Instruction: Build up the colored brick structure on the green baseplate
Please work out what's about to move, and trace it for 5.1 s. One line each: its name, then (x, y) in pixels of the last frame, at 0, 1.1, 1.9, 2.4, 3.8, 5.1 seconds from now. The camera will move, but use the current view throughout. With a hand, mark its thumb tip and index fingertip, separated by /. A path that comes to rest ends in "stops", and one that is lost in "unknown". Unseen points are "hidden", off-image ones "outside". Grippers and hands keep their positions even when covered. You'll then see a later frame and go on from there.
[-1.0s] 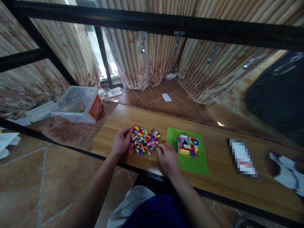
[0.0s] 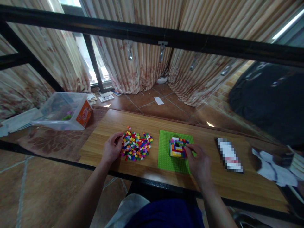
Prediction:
small green brick: (184, 146) (187, 140) (183, 140) hidden hidden hidden
small toy brick: hidden hidden hidden hidden (150, 144) (184, 142)
right hand: (186, 147)/(185, 147) (186, 140)/(187, 138) (183, 139)/(182, 139) (189, 139)/(185, 139) (151, 146)/(148, 147) (185, 143)/(183, 143)

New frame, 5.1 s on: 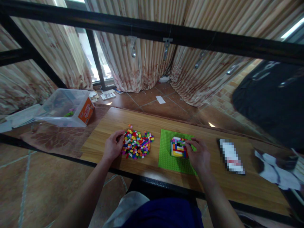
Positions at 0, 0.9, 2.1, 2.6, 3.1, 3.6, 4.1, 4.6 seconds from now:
small yellow brick: hidden hidden hidden hidden hidden (152, 142) (152, 143) (174, 145)
right hand: (187, 143)/(185, 143) (186, 140)/(184, 139) (161, 147)/(156, 144) (153, 139)/(151, 139) (152, 142)/(150, 141) (154, 142)/(152, 144) (154, 143)/(152, 145) (176, 147)/(173, 144)

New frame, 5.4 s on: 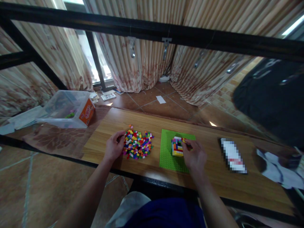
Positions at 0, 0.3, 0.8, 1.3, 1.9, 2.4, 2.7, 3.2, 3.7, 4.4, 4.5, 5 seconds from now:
small white brick: hidden hidden hidden hidden hidden hidden (152, 148) (176, 140) (183, 139) stops
right hand: (184, 142)/(184, 142) (184, 143)/(184, 143) (188, 137)/(189, 136) (184, 138)/(183, 137) (188, 139)/(187, 137) (155, 150)/(152, 149) (153, 148)/(150, 148) (178, 143)/(175, 141) (183, 140)/(182, 140) (184, 138)/(184, 136) (183, 138)/(183, 136) (183, 138)/(181, 138)

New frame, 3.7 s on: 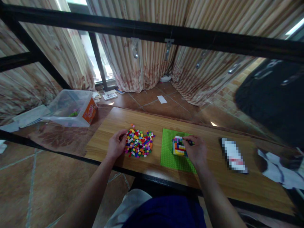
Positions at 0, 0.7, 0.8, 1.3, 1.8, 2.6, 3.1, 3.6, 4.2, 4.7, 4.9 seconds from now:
small dark brick: hidden hidden hidden hidden hidden (150, 152) (152, 151) (163, 151) (183, 140) stops
right hand: (185, 140)/(183, 139) (185, 137)/(185, 135) (185, 137)/(184, 136) (184, 138)/(182, 137) (179, 141)/(177, 139) (151, 153)/(149, 152) (154, 153)/(151, 152) (164, 153)/(161, 150) (185, 142)/(184, 141) (183, 141)/(184, 139) (182, 142)/(184, 138)

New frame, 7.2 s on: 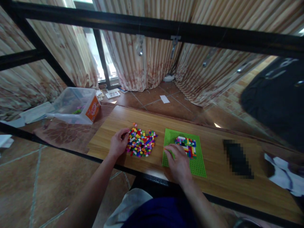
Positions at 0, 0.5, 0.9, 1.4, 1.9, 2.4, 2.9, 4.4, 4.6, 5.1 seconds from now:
small toy brick: (164, 148) (183, 140) (184, 139) (187, 138) (185, 139) (185, 138) hidden hidden hidden hidden
small red brick: hidden hidden hidden hidden hidden hidden hidden (177, 146) (184, 142) (193, 145)
right hand: (167, 150)/(163, 150) (185, 141)/(182, 141) (185, 140)/(183, 140) (188, 139)/(187, 137) (186, 139)/(185, 138) (187, 139)/(185, 138) (158, 151)/(153, 150) (179, 147)/(176, 147) (186, 144)/(184, 143) (194, 146)/(193, 147)

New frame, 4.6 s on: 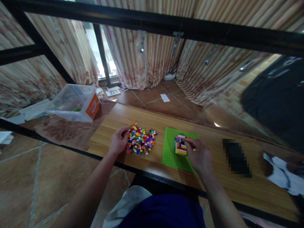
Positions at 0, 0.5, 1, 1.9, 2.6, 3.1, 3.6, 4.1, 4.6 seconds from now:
small red brick: (184, 141) (193, 144) (196, 145) (193, 143) (193, 142) (195, 142) hidden hidden hidden
small light-colored brick: hidden hidden hidden hidden hidden hidden hidden (148, 153) (166, 153)
right hand: (186, 142)/(184, 142) (194, 145)/(193, 146) (196, 146)/(195, 146) (194, 143)/(194, 143) (193, 141)/(192, 141) (196, 142)/(194, 142) (163, 156)/(161, 154) (148, 153)/(148, 155) (167, 154)/(165, 154)

